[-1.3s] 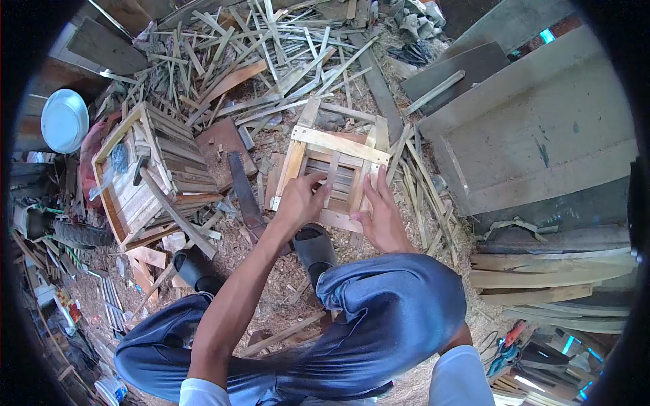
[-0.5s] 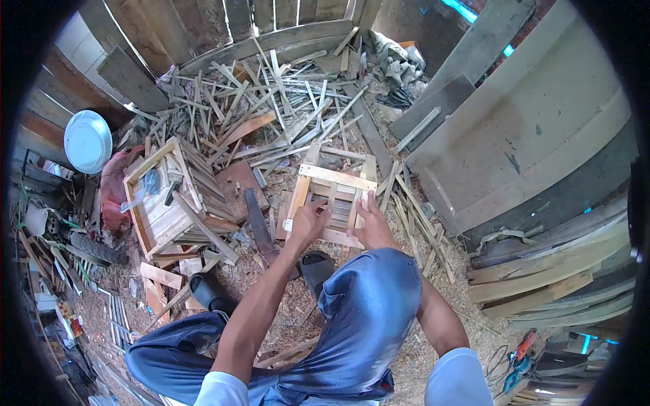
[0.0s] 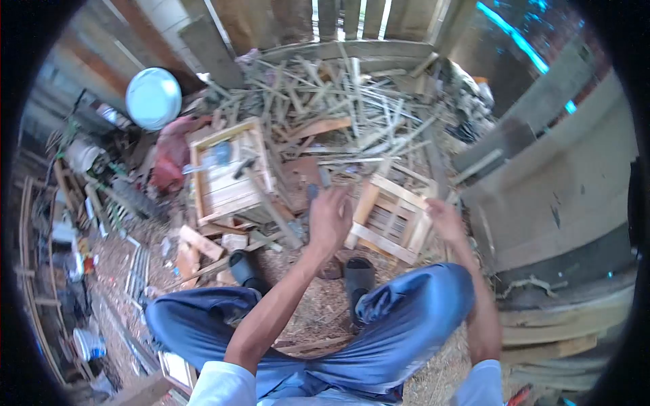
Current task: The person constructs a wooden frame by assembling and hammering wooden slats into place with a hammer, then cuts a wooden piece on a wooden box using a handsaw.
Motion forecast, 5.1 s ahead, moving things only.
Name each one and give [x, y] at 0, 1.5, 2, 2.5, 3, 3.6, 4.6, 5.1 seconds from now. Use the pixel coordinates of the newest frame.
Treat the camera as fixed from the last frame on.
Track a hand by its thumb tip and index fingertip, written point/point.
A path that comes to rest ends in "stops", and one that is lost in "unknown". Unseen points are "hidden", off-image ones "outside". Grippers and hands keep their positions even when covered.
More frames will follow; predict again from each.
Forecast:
wooden-handled claw hammer: [268, 203] [451, 176] [426, 231] [427, 265] [417, 264] [390, 189] [407, 198] [433, 239]
left hand: [350, 201]/[353, 191] [393, 226]/[386, 223] stops
right hand: [427, 208]/[424, 201] [447, 210]/[453, 211] [428, 265]/[436, 263] [430, 291]/[436, 288] [425, 293]/[432, 290] [421, 212]/[425, 205] [433, 219]/[436, 212] [435, 268]/[443, 251]

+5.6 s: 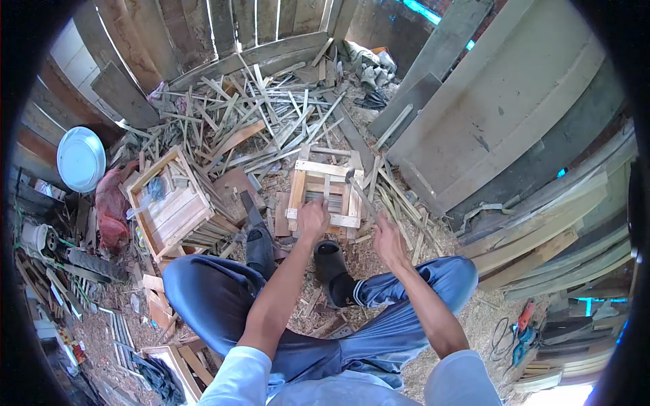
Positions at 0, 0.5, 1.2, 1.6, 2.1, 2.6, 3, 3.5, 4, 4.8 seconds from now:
wooden-handled claw hammer: [365, 201] [350, 200] [343, 208] [349, 206] [372, 183] [386, 187] [380, 188] [380, 192] [378, 197] [379, 198]
left hand: [326, 201]/[323, 202] [324, 203]/[321, 197] [322, 205]/[320, 201] [324, 206]/[321, 202] [334, 205]/[331, 199] [349, 207]/[340, 206] [348, 210]/[335, 210] [346, 208]/[340, 207] [346, 209]/[340, 205] [352, 213]/[340, 210]
right hand: [380, 224]/[382, 205] [382, 211]/[374, 202] [373, 216]/[375, 215] [379, 215]/[381, 215] [400, 207]/[393, 188] [390, 211]/[394, 199] [389, 211]/[392, 197] [389, 214]/[391, 203] [388, 218]/[391, 205] [387, 216]/[387, 208]

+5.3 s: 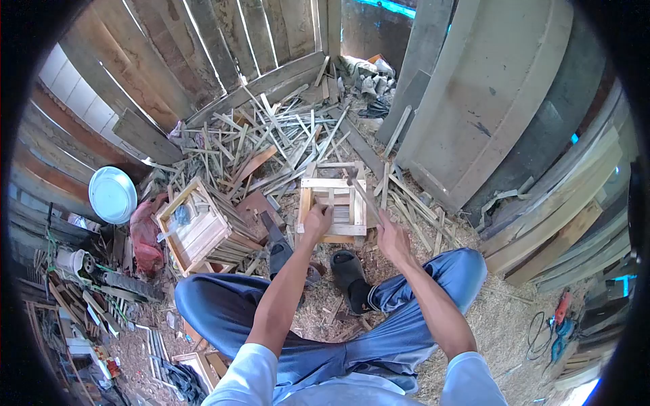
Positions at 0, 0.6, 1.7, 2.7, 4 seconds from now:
wooden-handled claw hammer: [366, 199] [369, 199] [367, 202] [354, 199] [342, 189]
right hand: [381, 222]/[384, 207] [377, 224]/[384, 218] [379, 228]/[387, 223] [380, 197]/[383, 192] [368, 176]/[371, 174]

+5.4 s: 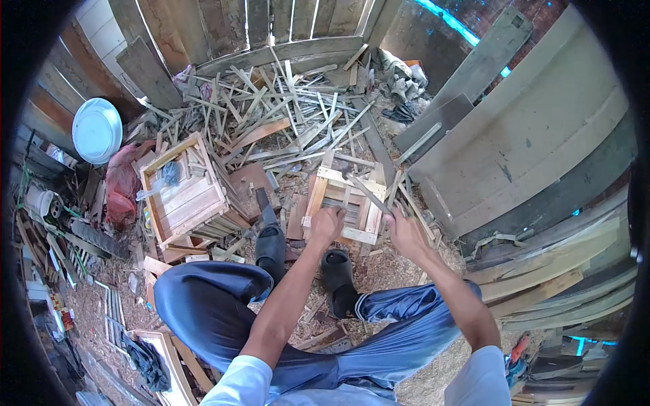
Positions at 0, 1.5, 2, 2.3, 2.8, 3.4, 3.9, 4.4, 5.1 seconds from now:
wooden-handled claw hammer: [370, 195] [369, 204] [399, 189] [411, 197] [438, 187] [401, 240] [407, 232] stops
left hand: [345, 210]/[341, 211] [341, 206]/[339, 206] [344, 207]/[340, 209] [345, 201]/[338, 199] [349, 202]/[345, 201] [358, 169]/[355, 161] [358, 175]/[358, 169] [365, 189]/[362, 173] [359, 193]/[361, 177]
right hand: [391, 214]/[396, 214] [385, 224]/[388, 219] [407, 209]/[408, 212] [411, 221]/[406, 228] [427, 208]/[423, 212] [393, 256]/[400, 253] [394, 201]/[386, 204] [373, 202]/[374, 199] [376, 200]/[373, 200]

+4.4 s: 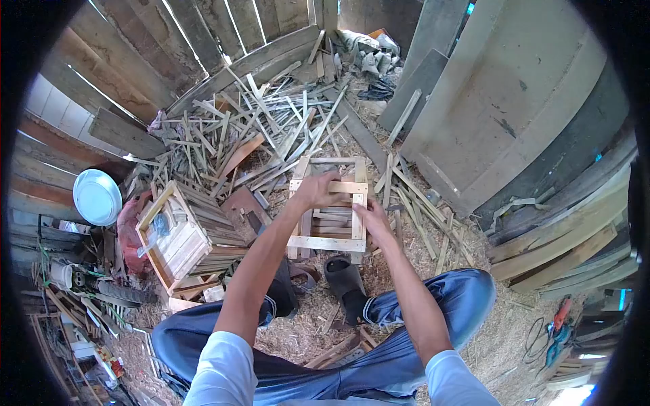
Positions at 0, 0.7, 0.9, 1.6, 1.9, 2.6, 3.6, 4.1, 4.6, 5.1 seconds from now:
small wooden box frame: [329, 211] [328, 210] [327, 211] [327, 211] [328, 209] [332, 172] [336, 240] [331, 219] [338, 221] [329, 208]
left hand: [343, 191]/[337, 173] [337, 197]/[335, 179] [329, 214]/[331, 205] [332, 216]/[330, 207] [327, 217]/[328, 208] [276, 177]/[287, 173] [285, 223]/[297, 221] [283, 197]/[291, 196] [285, 181]/[295, 186] [278, 214]/[294, 212]
right hand: [355, 203]/[359, 197] [360, 199]/[359, 198] [375, 207]/[366, 209] [350, 211]/[351, 202] [362, 211]/[366, 202] [401, 170]/[377, 168] [367, 212]/[349, 222] [370, 198]/[361, 196] [372, 181]/[359, 189] [367, 203]/[359, 204]

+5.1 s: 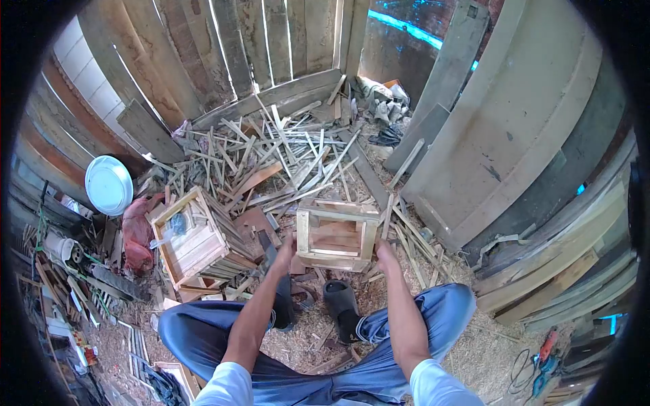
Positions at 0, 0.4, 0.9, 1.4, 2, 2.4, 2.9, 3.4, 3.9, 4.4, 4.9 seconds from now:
small wooden box frame: [336, 234] [340, 223] [341, 209] [341, 206] [341, 215] stops
short wooden slat: hidden hidden [315, 261] [315, 261] [315, 261] [321, 268] [313, 255] [321, 210] stops
short wooden slat: hidden hidden [331, 266] [331, 266] [331, 266] [337, 276] [344, 248] [346, 215] [341, 212] stops
left hand: [293, 232]/[306, 233] [294, 213]/[309, 221] [318, 206]/[312, 201] [313, 212]/[309, 207] [317, 265]/[310, 260] [321, 271]/[320, 272] [312, 238]/[317, 233] [319, 215]/[318, 205] [324, 224]/[319, 211] stops
right hand: [370, 232]/[363, 232] [391, 208]/[371, 216] [364, 211]/[370, 204] [366, 216]/[372, 208] [342, 278]/[345, 267] [338, 283]/[339, 283] [340, 250]/[338, 244] [340, 220]/[339, 210] stops

